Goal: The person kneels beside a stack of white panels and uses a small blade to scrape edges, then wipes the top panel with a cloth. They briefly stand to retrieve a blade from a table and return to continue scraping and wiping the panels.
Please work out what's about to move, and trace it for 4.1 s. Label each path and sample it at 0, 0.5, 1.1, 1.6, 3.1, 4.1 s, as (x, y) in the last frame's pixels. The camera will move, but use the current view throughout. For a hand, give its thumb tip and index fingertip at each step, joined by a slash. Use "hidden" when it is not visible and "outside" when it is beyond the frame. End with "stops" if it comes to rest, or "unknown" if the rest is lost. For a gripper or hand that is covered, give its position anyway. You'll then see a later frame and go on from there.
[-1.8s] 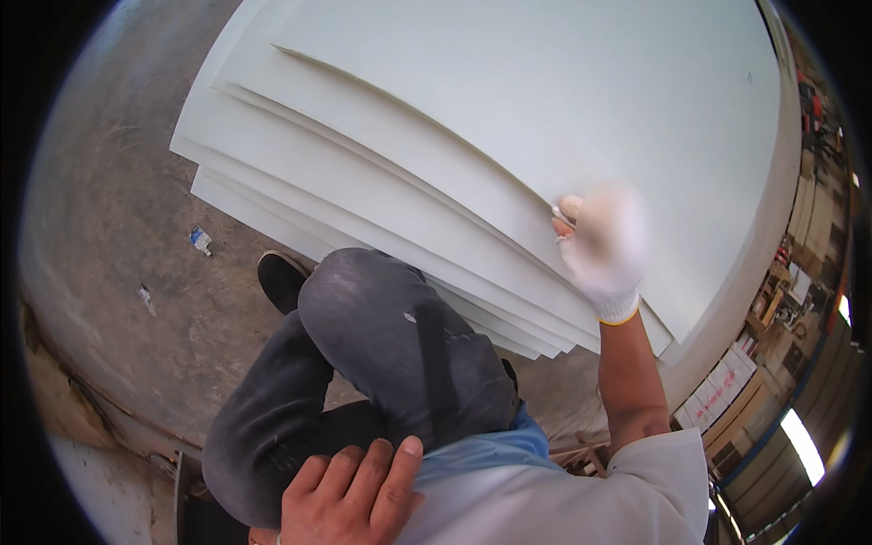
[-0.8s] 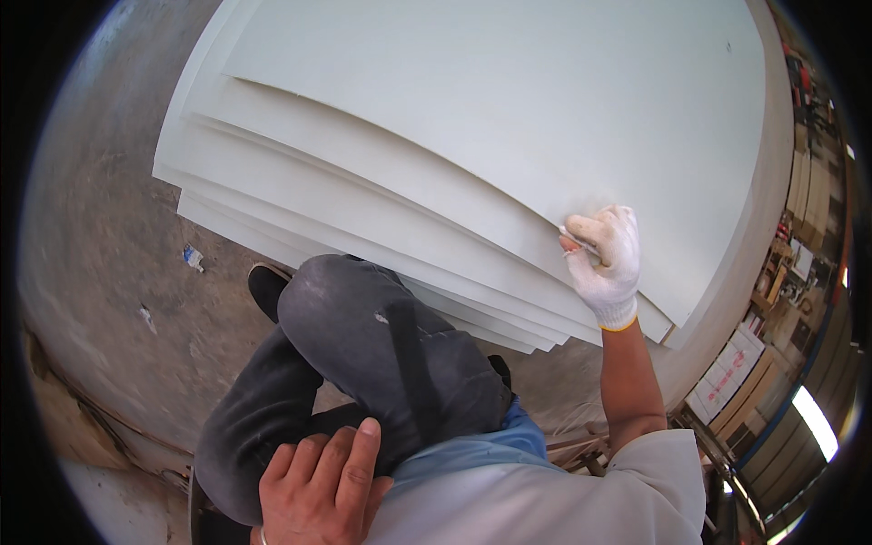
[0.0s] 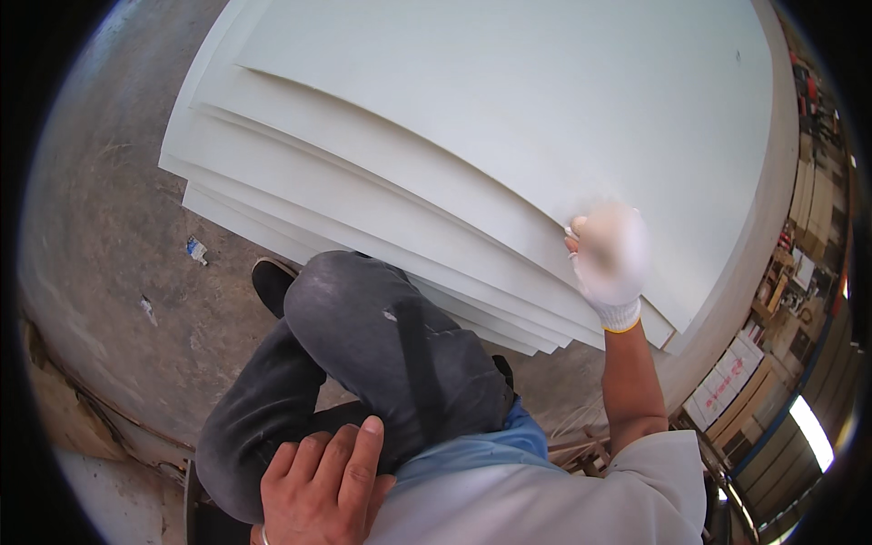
small metal scraping blade: (572, 234) (564, 226) (563, 229) (568, 226) (614, 241) (600, 240)
left hand: (393, 475)/(372, 414) (383, 479)/(382, 421) (381, 484)/(378, 428) (380, 481)/(372, 425) (378, 466)/(367, 406) (312, 439)/(295, 379)
right hand: (576, 241)/(574, 232) (572, 236)/(568, 225) (564, 232)/(559, 225) (565, 229)/(564, 222) (612, 240)/(613, 235) (581, 235)/(576, 237)

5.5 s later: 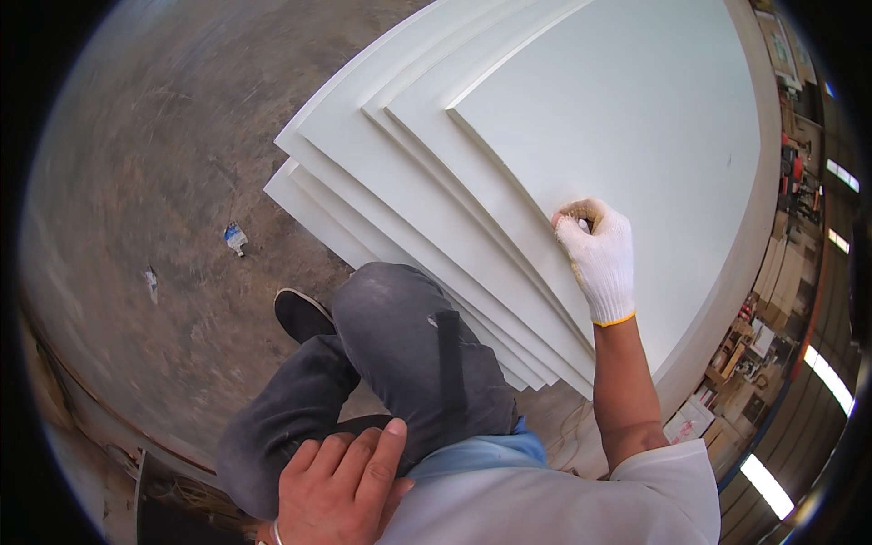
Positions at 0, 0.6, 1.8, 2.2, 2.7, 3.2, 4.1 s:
small metal scraping blade: (582, 225) (532, 140) hidden (366, 312) (374, 290) (490, 398) (591, 315)
left hand: (404, 478)/(399, 418) (406, 491)/(405, 430) (388, 463)/(384, 422) (322, 436)/(311, 426) (345, 334)/(343, 304) (490, 403)/(483, 404) (547, 23)/(565, 8)
right hand: (560, 217)/(560, 219) (503, 139)/(506, 144) (331, 284)/(323, 292) (324, 325)/(322, 324) (342, 311)/(337, 305) (491, 402)/(490, 398) (589, 301)/(594, 293)

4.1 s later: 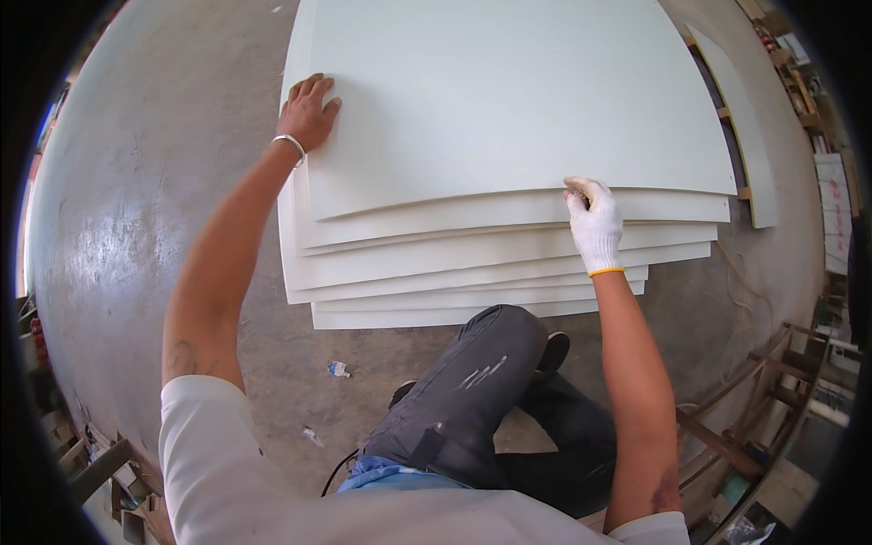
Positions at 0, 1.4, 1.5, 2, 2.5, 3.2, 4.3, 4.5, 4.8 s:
small metal scraping blade: (583, 199) hidden hidden hidden (450, 241) (424, 203) hidden hidden (490, 196)
left hand: (332, 101)/(327, 80) (350, 99)/(340, 75) (353, 98)/(341, 74) (356, 93)/(345, 72) (350, 99)/(341, 75) (354, 99)/(342, 74) (338, 99)/(331, 75) stops
right hand: (567, 193)/(565, 182) (440, 209)/(428, 203) (419, 214)/(408, 208) (328, 251)/(312, 244) (443, 242)/(437, 232) (421, 203)/(417, 203) (336, 266)/(339, 251) (445, 230)/(445, 218) (489, 201)/(485, 191)

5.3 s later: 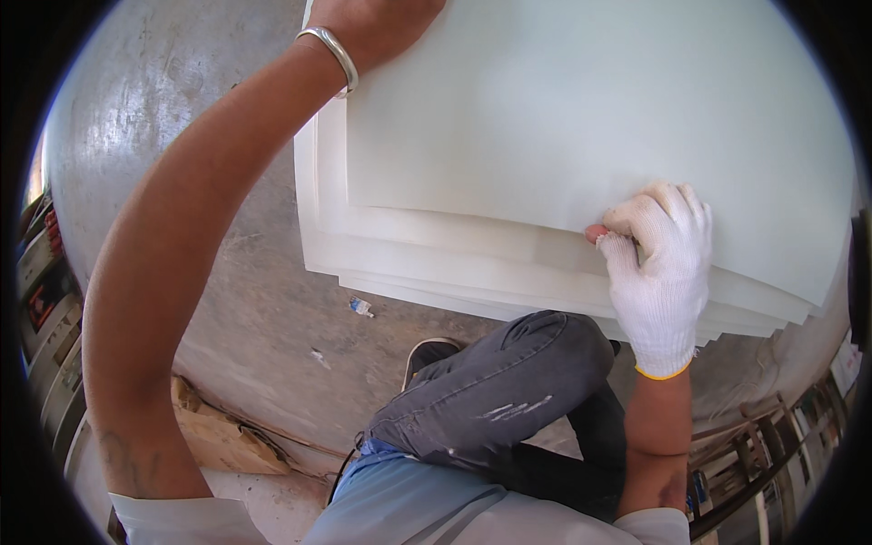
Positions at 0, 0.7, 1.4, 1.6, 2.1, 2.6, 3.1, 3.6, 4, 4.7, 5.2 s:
small metal scraping blade: (624, 240) (663, 248) (691, 256) (687, 255) (617, 226) (586, 224) (659, 248) (652, 243) (685, 251) (725, 263) (693, 255)
right hand: (599, 232)/(614, 234) (423, 202)/(421, 194) (664, 253)/(681, 254) (666, 252)/(680, 251) (610, 225)/(624, 227) (571, 220)/(587, 216) (634, 238)/(655, 249) (631, 233)/(645, 240) (551, 221)/(553, 222) (717, 260)/(719, 261) (688, 253)/(690, 253)

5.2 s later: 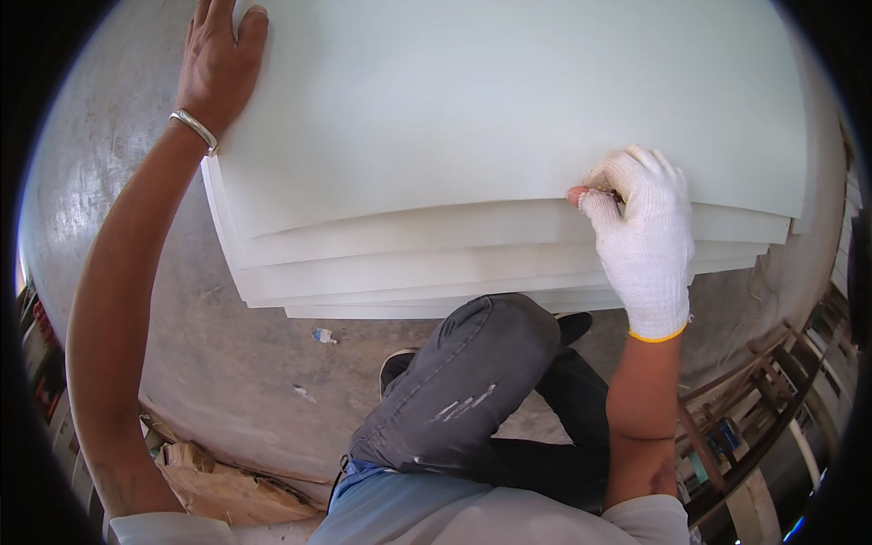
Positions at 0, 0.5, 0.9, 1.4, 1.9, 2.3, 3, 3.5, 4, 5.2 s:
small metal scraping blade: (609, 195) (612, 201) (610, 193) (560, 193) (578, 185) (587, 182) (526, 183) (522, 183) (510, 179) (446, 167)
left hand: (236, 26)/outside (246, 23)/outside (260, 13)/outside (267, 7)/outside outside outside outside outside outside outside
right hand: (603, 194)/(604, 194) (595, 196)/(599, 194) (590, 192)/(593, 189) (541, 189)/(542, 186) (546, 185)/(554, 186) (548, 181)/(554, 182) (505, 183)/(511, 181) (498, 181)/(502, 181) (474, 186)/(483, 181) (411, 181)/(425, 172)

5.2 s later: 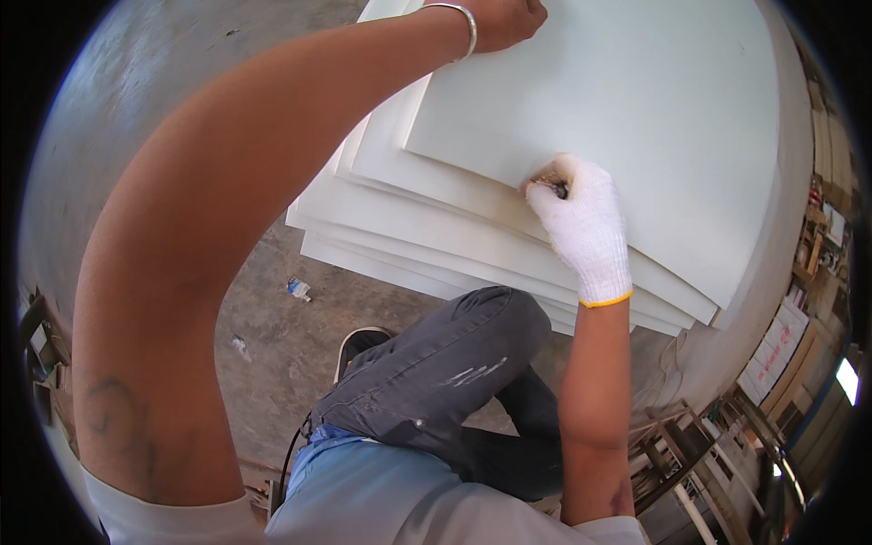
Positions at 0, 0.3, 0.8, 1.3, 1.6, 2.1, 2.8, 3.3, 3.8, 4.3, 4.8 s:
small metal scraping blade: (556, 187) (521, 173) (506, 162) (443, 144) (536, 191) (512, 198) (451, 174) hidden hidden hidden hidden
left hand: outside outside outside outside (510, 1)/outside (499, 5)/outside outside outside outside outside outside
right hand: (531, 184)/(533, 182) (504, 172)/(509, 170) (485, 164)/(491, 160) (434, 151)/(447, 149) (507, 182)/(506, 179) (500, 185)/(496, 180) (451, 168)/(447, 165) (599, 325)/(592, 312) (565, 481)/(574, 467) (539, 529)/(538, 527) outside

